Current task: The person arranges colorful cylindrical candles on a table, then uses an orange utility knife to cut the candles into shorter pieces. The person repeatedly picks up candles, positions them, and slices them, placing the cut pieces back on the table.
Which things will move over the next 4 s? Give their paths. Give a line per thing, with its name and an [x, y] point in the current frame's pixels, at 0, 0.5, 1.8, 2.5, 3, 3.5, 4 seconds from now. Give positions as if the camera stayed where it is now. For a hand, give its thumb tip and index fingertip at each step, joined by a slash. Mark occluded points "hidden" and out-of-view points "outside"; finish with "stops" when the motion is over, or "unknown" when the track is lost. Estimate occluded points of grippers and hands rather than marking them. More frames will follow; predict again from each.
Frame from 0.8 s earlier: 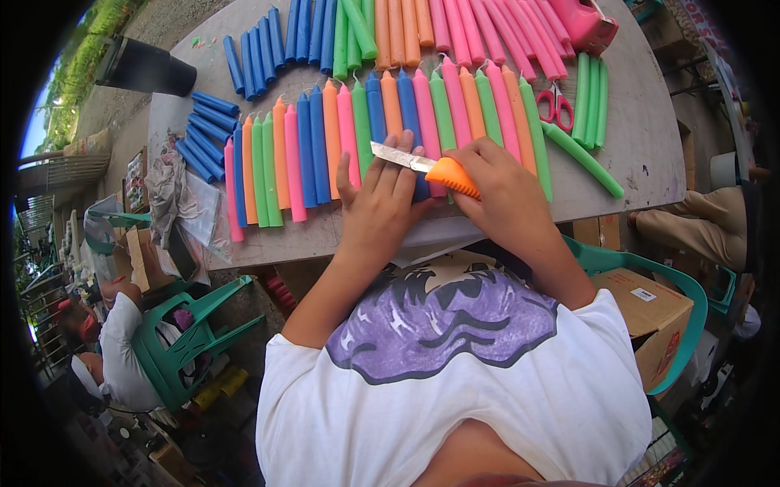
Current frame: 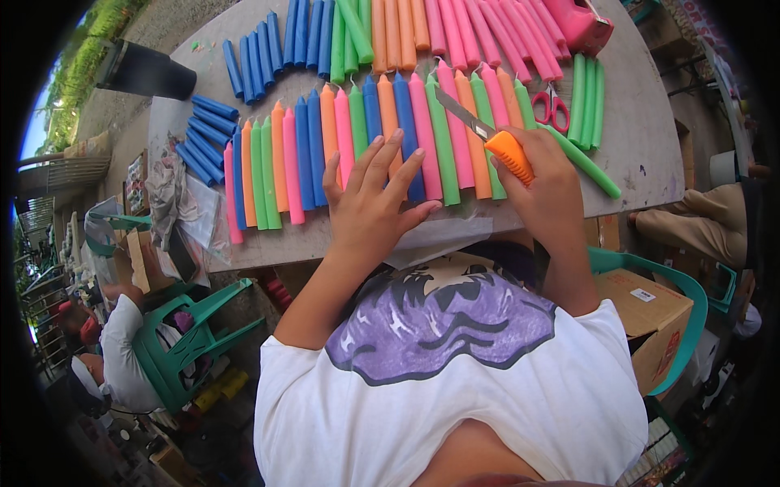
orange utility knife: [495, 140] [537, 159] [531, 165] [525, 169] [520, 164] stops
blue candle: [233, 68] [230, 66] [217, 73] [443, 121] stops
left hand: [425, 198]/[416, 155] [238, 83]/[233, 74] [229, 88]/[226, 80] [452, 177]/[452, 152] [464, 200]/[455, 140] [451, 201]/[450, 143] [454, 193]/[451, 140]
right hand: [501, 162]/[509, 132] [537, 176]/[547, 151] [531, 186]/[542, 156] [525, 189]/[534, 161] [522, 186]/[529, 156] stops

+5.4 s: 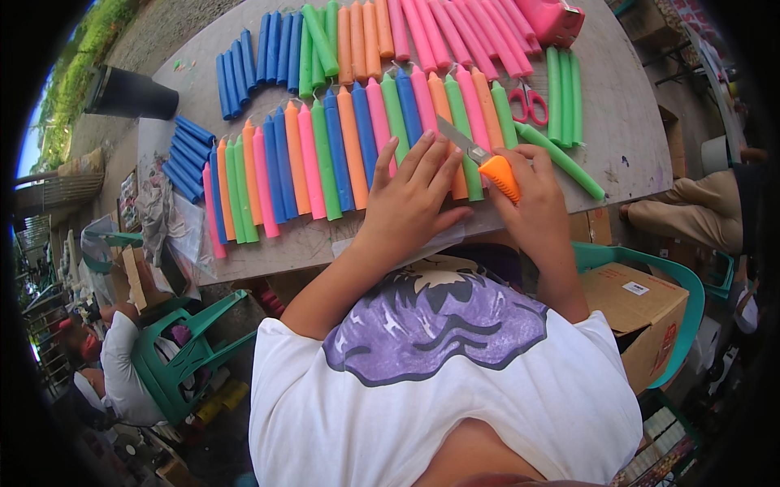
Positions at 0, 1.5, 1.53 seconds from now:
orange utility knife: [487, 163] [505, 164] [505, 163]
left hand: [459, 207]/[453, 154] [381, 139]/[380, 94] [355, 120]/[352, 79]
right hand: [492, 184]/[501, 151] [506, 184]/[515, 158] [505, 183]/[515, 157]

